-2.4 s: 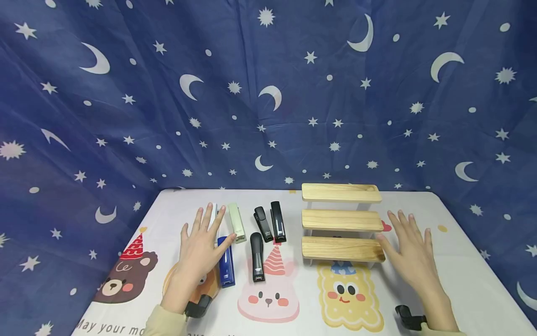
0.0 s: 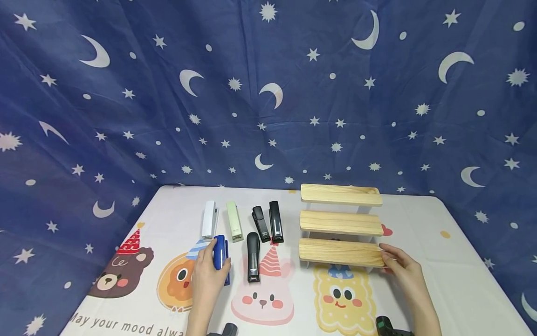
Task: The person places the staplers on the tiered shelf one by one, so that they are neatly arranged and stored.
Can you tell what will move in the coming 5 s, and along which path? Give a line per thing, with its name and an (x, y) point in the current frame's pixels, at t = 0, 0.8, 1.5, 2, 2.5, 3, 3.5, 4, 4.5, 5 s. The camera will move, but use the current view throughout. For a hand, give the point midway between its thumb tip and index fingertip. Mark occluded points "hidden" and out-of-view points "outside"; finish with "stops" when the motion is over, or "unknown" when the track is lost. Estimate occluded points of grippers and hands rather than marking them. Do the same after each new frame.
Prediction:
blue stapler: (222, 258) (221, 256) (219, 253) (223, 240) (235, 225) (255, 211) (278, 199) (302, 192) (329, 187) (353, 178)
left hand: (221, 249) (221, 248) (218, 246) (222, 236) (234, 221) (255, 206) (277, 195) (302, 190) (329, 184) (353, 176)

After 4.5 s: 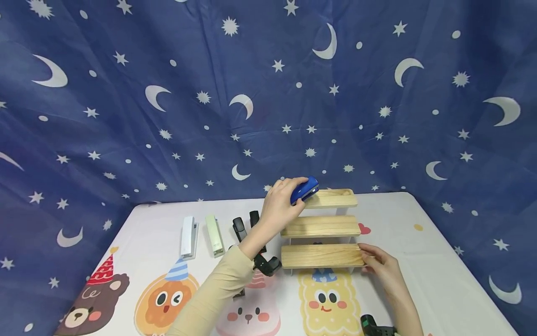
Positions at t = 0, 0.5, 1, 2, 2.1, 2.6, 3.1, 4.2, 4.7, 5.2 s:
blue stapler: (303, 192) (325, 181) (342, 182) (350, 189) (350, 189) (348, 189) stops
left hand: (303, 189) (326, 179) (343, 178) (353, 183) (353, 183) (350, 183) (338, 177) (294, 197) (277, 214) (258, 229)

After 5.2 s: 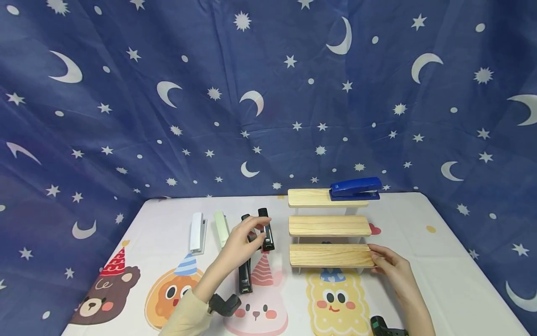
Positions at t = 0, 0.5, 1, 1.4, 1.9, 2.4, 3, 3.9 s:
left hand: (267, 228) (248, 244) (237, 257) stops

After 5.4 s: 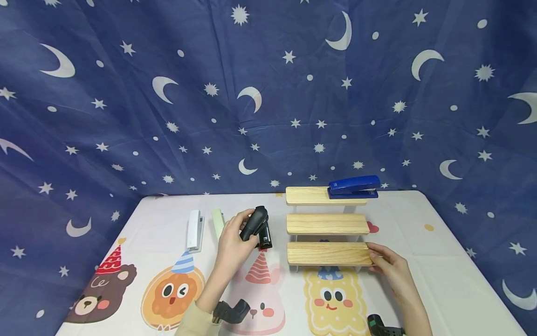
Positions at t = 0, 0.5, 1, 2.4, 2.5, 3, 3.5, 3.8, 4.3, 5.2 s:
rounded black stapler: (253, 225) (263, 211) (275, 199) (302, 185) (303, 185) (305, 186) stops
left hand: (253, 223) (263, 209) (274, 197) (302, 182) stops

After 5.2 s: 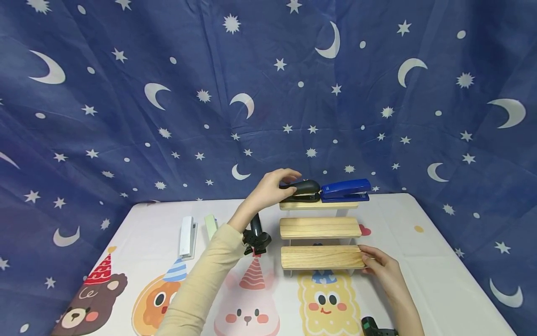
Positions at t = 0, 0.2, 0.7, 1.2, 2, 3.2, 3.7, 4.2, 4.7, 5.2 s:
left hand: (297, 183) (292, 181) (266, 184) (234, 196) (190, 214) (185, 229) (186, 229) (185, 227) stops

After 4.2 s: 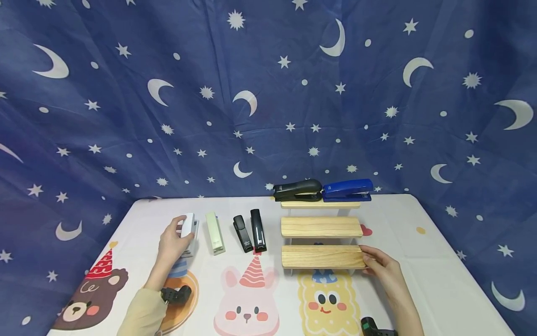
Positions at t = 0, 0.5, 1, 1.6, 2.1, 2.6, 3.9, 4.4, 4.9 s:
white stapler: (190, 229) (187, 228) (189, 224) (194, 221) (204, 217) (218, 215) (265, 215) (286, 214) (310, 214)
left hand: (187, 224) (184, 224) (186, 222) (192, 219) (202, 216) (216, 214) (264, 215) (284, 215) (309, 214)

